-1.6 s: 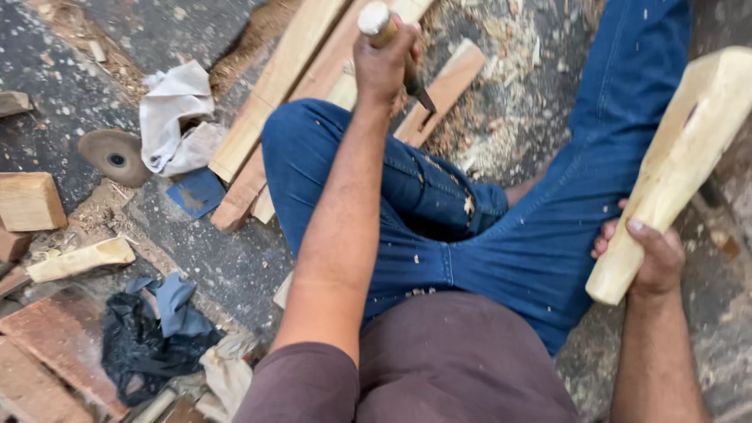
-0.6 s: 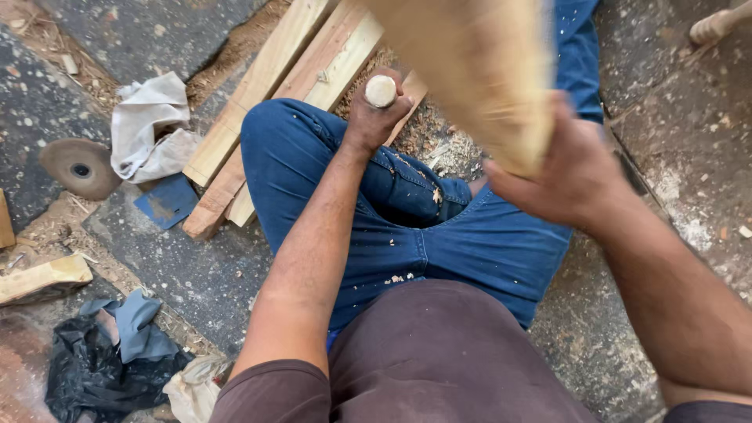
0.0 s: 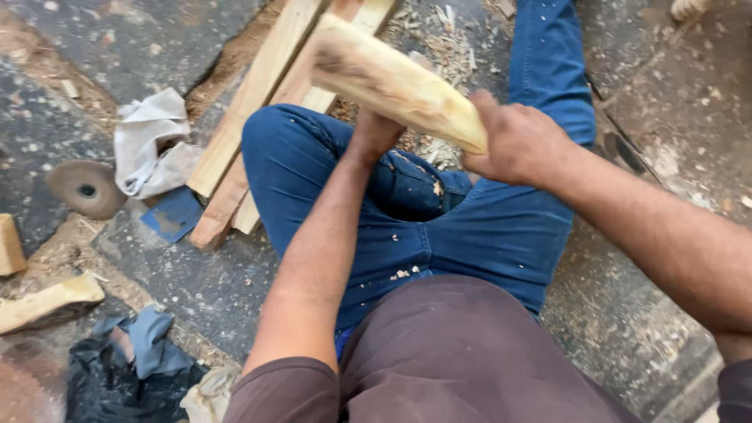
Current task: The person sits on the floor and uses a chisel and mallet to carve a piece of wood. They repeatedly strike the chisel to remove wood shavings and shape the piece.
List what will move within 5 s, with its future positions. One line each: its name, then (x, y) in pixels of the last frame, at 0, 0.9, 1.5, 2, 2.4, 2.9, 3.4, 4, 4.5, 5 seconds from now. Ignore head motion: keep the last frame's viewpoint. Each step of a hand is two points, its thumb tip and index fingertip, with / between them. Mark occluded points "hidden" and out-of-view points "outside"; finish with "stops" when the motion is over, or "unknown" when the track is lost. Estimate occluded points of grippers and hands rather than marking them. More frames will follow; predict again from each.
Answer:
pale wooden club mallet: (411, 94) (267, 38) (327, 64) (296, 86) (459, 105) (548, 188) (542, 208) (537, 198) (520, 134) (520, 134)
chisel with light wooden handle: hidden hidden hidden (336, 97) (337, 105) (389, 115) (474, 60) (405, 102) (327, 213) (546, 137)
left hand: (413, 111)/(408, 88) (404, 117)/(395, 91) (409, 104)/(403, 81) (361, 102)/(351, 97) (370, 113)/(358, 91) (407, 113)/(404, 106) (493, 71)/(479, 53) (443, 97)/(426, 92) (349, 206)/(334, 201) (246, 259)/(220, 238)
right hand: (457, 160)/(470, 96) (429, 165)/(463, 83) (455, 151)/(481, 63) (406, 195)/(411, 129) (476, 169)/(489, 127) (533, 247)/(559, 224) (532, 259)/(555, 236) (525, 249)/(555, 222) (437, 205)/(446, 156) (501, 152)/(518, 139)

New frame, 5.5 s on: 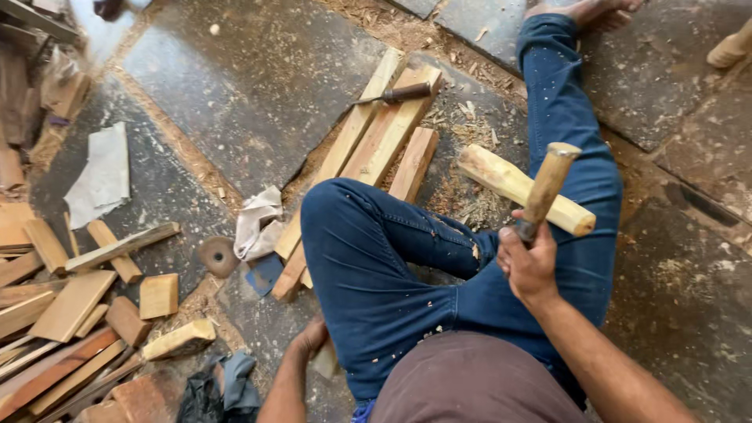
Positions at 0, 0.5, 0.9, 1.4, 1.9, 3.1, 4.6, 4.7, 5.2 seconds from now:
pale wooden club mallet: (517, 186) (517, 186) (517, 186) (517, 186) (517, 186) (517, 186) (444, 139) (439, 165) (455, 167)
chisel with light wooden handle: (535, 211) (511, 233) (499, 235) (495, 206) (503, 218) (491, 184) (433, 183) (430, 200) (448, 184)
wood piece with mortise slot: (410, 174) (437, 197) (407, 178) (418, 196) (428, 197) (440, 207) (426, 193) stops
left hand: (343, 320)/(349, 328) (347, 350)/(339, 339) (354, 310)/(343, 296) (365, 332)/(360, 325) (329, 319)/(338, 310) (464, 193)/(443, 164) (454, 189)/(444, 189) (452, 191)/(437, 176) (454, 198)/(452, 188)
right hand: (506, 238)/(517, 220) (488, 255)/(496, 237) (481, 255)/(487, 237) (477, 231)/(482, 212) (498, 246)/(492, 236) (483, 200)/(492, 192) (471, 200)/(486, 180) (471, 217)/(453, 165) (481, 229)/(476, 164)

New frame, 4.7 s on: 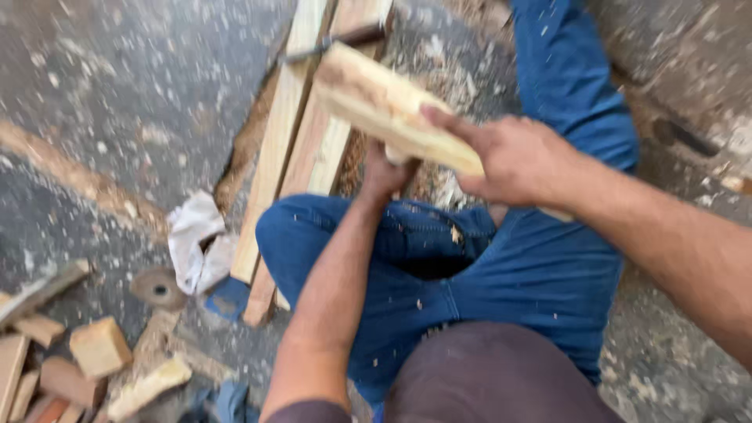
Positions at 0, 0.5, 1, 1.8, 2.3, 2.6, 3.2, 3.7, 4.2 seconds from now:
pale wooden club mallet: (411, 118) (433, 115) (606, 179) (612, 157) (612, 158) (617, 157) (444, 143) (431, 127) (599, 145)
chisel with light wooden handle: (396, 155) (414, 124) (432, 93) (434, 102) (358, 104) (385, 109) hidden hidden (408, 160)
left hand: (424, 137)/(397, 116) (420, 135)/(415, 121) (443, 85)/(439, 69) (479, 102)/(460, 99) (402, 93)/(383, 91) (412, 100)/(401, 102) (438, 148)/(427, 128) (445, 133)/(433, 113) (437, 117)/(427, 128)
right hand: (465, 183)/(427, 106) (476, 190)/(464, 101) (597, 227)/(645, 149) (601, 210)/(649, 139) (606, 220)/(641, 164) (605, 212)/(638, 166) (473, 205)/(496, 157) (461, 177)/(500, 106) (572, 185)/(606, 152)

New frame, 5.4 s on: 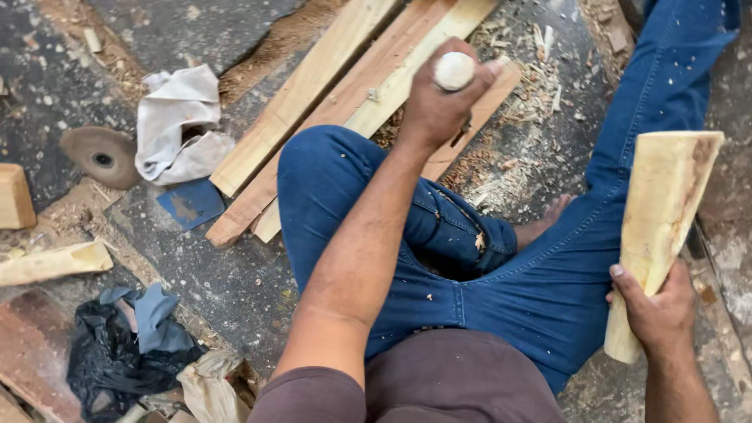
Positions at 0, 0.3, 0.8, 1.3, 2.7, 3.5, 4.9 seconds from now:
pale wooden club mallet: (652, 235) (680, 209) (505, 146) (597, 246) (646, 265) (668, 257) (647, 326)
chisel with light wooden handle: (455, 78) (501, 101) (495, 116) (489, 130) (553, 95) (614, 118) (616, 137)
left hand: (491, 78)/(473, 79) (520, 128)/(502, 117) (512, 130)/(508, 101) (498, 144)/(500, 125) (557, 146)/(570, 106) (582, 155)/(601, 143) (566, 163)/(587, 158)
right hand: (616, 267)/(636, 262) (617, 263)/(646, 250) (505, 234)/(561, 168) (573, 287)/(621, 263) (599, 308)/(633, 299) (618, 299)/(658, 290) (652, 350)/(659, 299)

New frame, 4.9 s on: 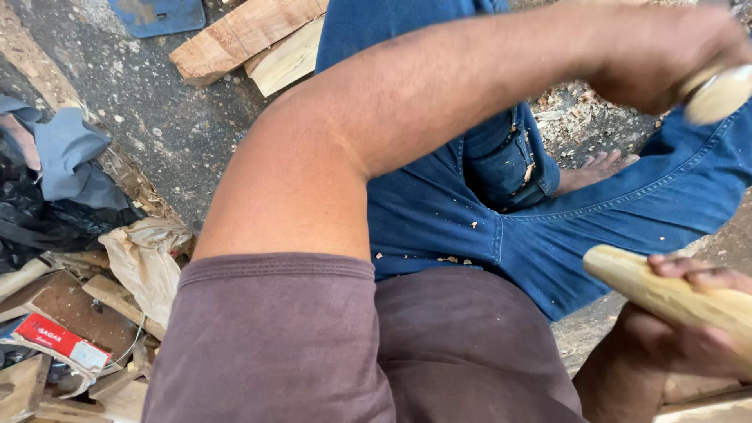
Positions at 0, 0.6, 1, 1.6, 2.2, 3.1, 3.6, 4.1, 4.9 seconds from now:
pale wooden club mallet: (693, 300) outside outside (620, 137) (584, 258) (553, 272) (561, 258) (561, 214) (579, 273)
chisel with light wooden handle: (713, 94) (668, 115) (615, 59) (677, 37) (742, 15) (607, 104) stops
wide chisel with dark brown handle: outside outside outside outside outside outside (739, 88) (693, 117) (693, 120)
left hand: (664, 105)/(699, 104) (645, 115)/(686, 110) (621, 86)/(661, 68) (589, 76)/(615, 61) outside outside outside (706, 157)/(730, 125) (697, 179)/(711, 144)
right hand: (703, 325)/(710, 276) (647, 221)/(715, 199) (637, 209)/(728, 198) (571, 209)/(620, 190) (546, 286)/(560, 283) (518, 301)/(539, 294) (513, 291)/(522, 275) (509, 264)/(500, 270) (545, 283)/(557, 277)

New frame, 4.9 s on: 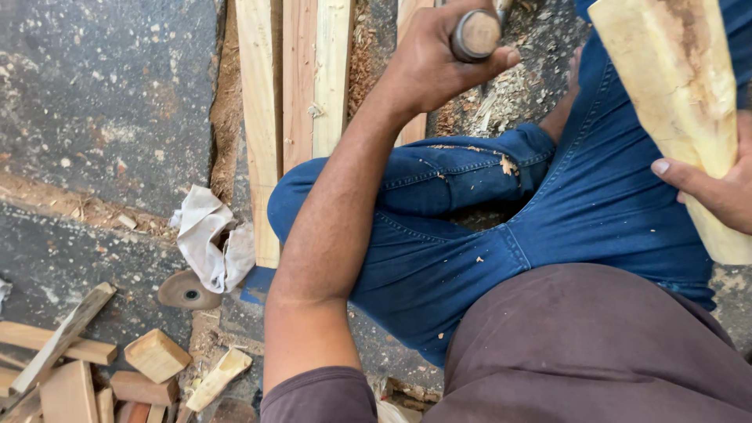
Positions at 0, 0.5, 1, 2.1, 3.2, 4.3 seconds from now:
pale wooden club mallet: (687, 118) (685, 113) (684, 114) (689, 106) (513, 70) (702, 106)
wide chisel with dark brown handle: (475, 36) (474, 45) (477, 40) (475, 46) hidden (482, 20)
left hand: (512, 61)/(490, 40) (500, 71)/(489, 38) (496, 65)/(479, 30) (491, 79)/(479, 40) (481, 76)/(479, 39) (493, 51)/(478, 17)
right hand: (659, 165)/(678, 141) (657, 167)/(668, 142) (656, 168)/(670, 144) (661, 163)/(667, 155) (531, 149)/(571, 75) (626, 169)/(645, 127)

